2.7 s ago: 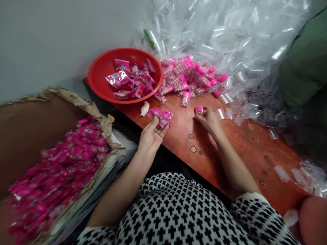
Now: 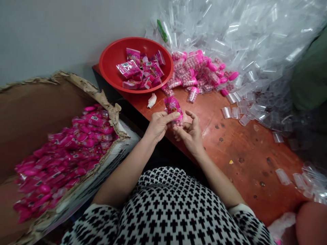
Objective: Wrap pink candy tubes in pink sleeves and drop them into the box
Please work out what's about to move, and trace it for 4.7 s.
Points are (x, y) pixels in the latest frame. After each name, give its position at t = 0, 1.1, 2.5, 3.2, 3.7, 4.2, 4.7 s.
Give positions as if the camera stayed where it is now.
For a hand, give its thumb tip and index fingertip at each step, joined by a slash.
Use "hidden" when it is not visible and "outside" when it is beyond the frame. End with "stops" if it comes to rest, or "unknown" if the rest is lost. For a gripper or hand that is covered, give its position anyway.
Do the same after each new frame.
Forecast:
candy tube with pink cap: (177, 121) (179, 120) (99, 116) hidden hidden hidden hidden
pink printed sleeve: (173, 107) (174, 108) (96, 116) hidden hidden hidden hidden
pink printed sleeve: hidden hidden (169, 112) (172, 112) (171, 113) (172, 124) (167, 116)
left hand: (181, 114)/(177, 119) (181, 114)/(179, 118) (116, 116)/(131, 109) (169, 115)/(171, 111) (167, 114)/(168, 111) unknown
right hand: (175, 127)/(185, 113) (178, 126)/(186, 120) (180, 121)/(184, 117) (178, 114)/(181, 112) (177, 112)/(180, 111) (173, 119)/(176, 109) (190, 98)/(198, 94)

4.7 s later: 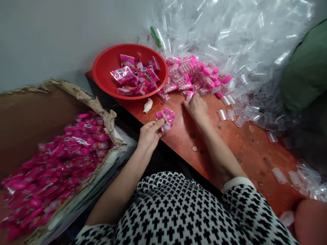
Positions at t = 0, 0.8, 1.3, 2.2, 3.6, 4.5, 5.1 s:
candy tube with pink cap: (190, 97) (176, 128) (176, 128) (176, 126) (101, 116) hidden hidden
pink printed sleeve: (164, 121) (162, 115) (163, 115) (169, 111) (99, 116) hidden hidden
left hand: (165, 118)/(161, 123) (160, 112)/(162, 114) (161, 113)/(163, 115) (174, 115)/(174, 119) (113, 118)/(134, 114) (170, 119)/(166, 112) (164, 120)/(161, 123)
right hand: (187, 101)/(194, 98) (178, 133)/(177, 129) (178, 133)/(177, 130) (178, 130)/(176, 129) (179, 125)/(183, 123) (173, 115)/(178, 110) (172, 113)/(176, 109)

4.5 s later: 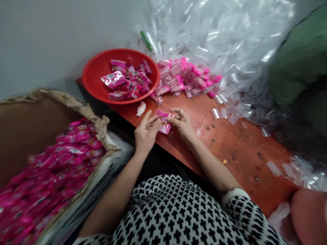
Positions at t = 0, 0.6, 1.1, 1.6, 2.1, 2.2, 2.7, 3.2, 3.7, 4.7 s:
candy tube with pink cap: (209, 93) (209, 93) (211, 91) (182, 128) (173, 132) (173, 132) (171, 131) (171, 132) (169, 129) hidden
pink printed sleeve: (164, 125) (155, 120) (154, 121) (156, 120) (158, 121) (158, 120) (160, 117) (165, 117) (163, 118) hidden
left hand: (163, 121)/(158, 114) (157, 122)/(155, 125) (154, 121)/(154, 121) (154, 117)/(154, 119) (158, 118)/(159, 119) (159, 117)/(160, 120) (167, 120)/(165, 123) (174, 124)/(170, 130) (171, 124)/(171, 128) (175, 129)/(177, 125)
right hand: (166, 117)/(171, 111) (165, 115)/(169, 110) (218, 90)/(216, 91) (182, 128)/(185, 127) (171, 136)/(174, 135) (170, 136)/(174, 135) (168, 136)/(172, 134) (169, 135)/(173, 134) (171, 136)/(174, 129) (185, 123)/(187, 126)

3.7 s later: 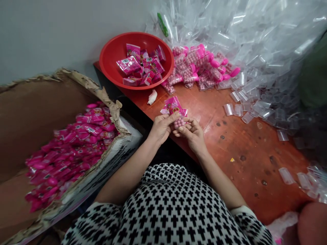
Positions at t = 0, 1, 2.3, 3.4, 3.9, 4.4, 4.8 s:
candy tube with pink cap: hidden hidden (208, 91) (176, 123) stops
pink printed sleeve: hidden (171, 108) (168, 113) (163, 110) (167, 107) (168, 106) (172, 107)
left hand: (181, 114)/(180, 118) (183, 121)/(186, 117) (169, 111)/(168, 113) (164, 106)/(165, 110) (168, 106)/(169, 111) (178, 111)/(177, 115) (182, 115)/(180, 120)
right hand: (180, 126)/(183, 120) (195, 115)/(197, 119) (211, 98)/(203, 98) (175, 125)/(174, 124) (175, 124)/(175, 124) (176, 124)/(176, 122) (177, 125)/(177, 126)

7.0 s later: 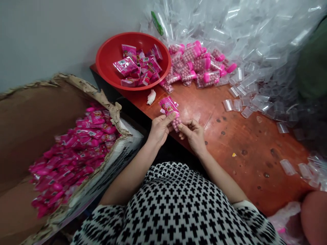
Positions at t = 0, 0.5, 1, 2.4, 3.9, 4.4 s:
pink printed sleeve: hidden hidden hidden (171, 110) (179, 118) (171, 111)
left hand: (177, 113)/(177, 117) (181, 118)/(180, 122) (176, 117)/(178, 120) (168, 110)/(169, 107) (178, 115)/(179, 118) (172, 107)/(169, 112)
right hand: (178, 125)/(181, 126) (179, 127)/(182, 127) (179, 128)/(181, 125) (177, 112)/(179, 115) (178, 112)/(178, 104) (214, 77)/(211, 73)

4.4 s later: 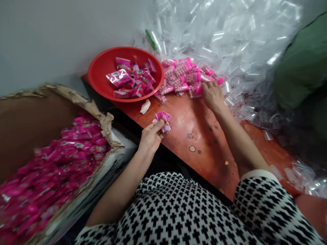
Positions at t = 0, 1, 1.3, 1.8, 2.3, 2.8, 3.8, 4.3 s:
candy tube with pink cap: (204, 89) (174, 129) (174, 129) (173, 128) (175, 129) stops
pink printed sleeve: (164, 122) (163, 113) (166, 112) (168, 112) (171, 113) (173, 115) stops
left hand: (165, 119)/(163, 123) (168, 115)/(166, 119) (173, 117)/(172, 123) (175, 119)/(172, 125) (178, 121)/(176, 125) (178, 123)/(177, 127) (177, 123)/(176, 128) (171, 122)/(175, 128)
right hand: (205, 89)/(202, 85) (172, 131)/(176, 129) (172, 132)/(176, 130) (173, 130)/(176, 129) (177, 128)/(177, 130) (179, 130)/(178, 131) stops

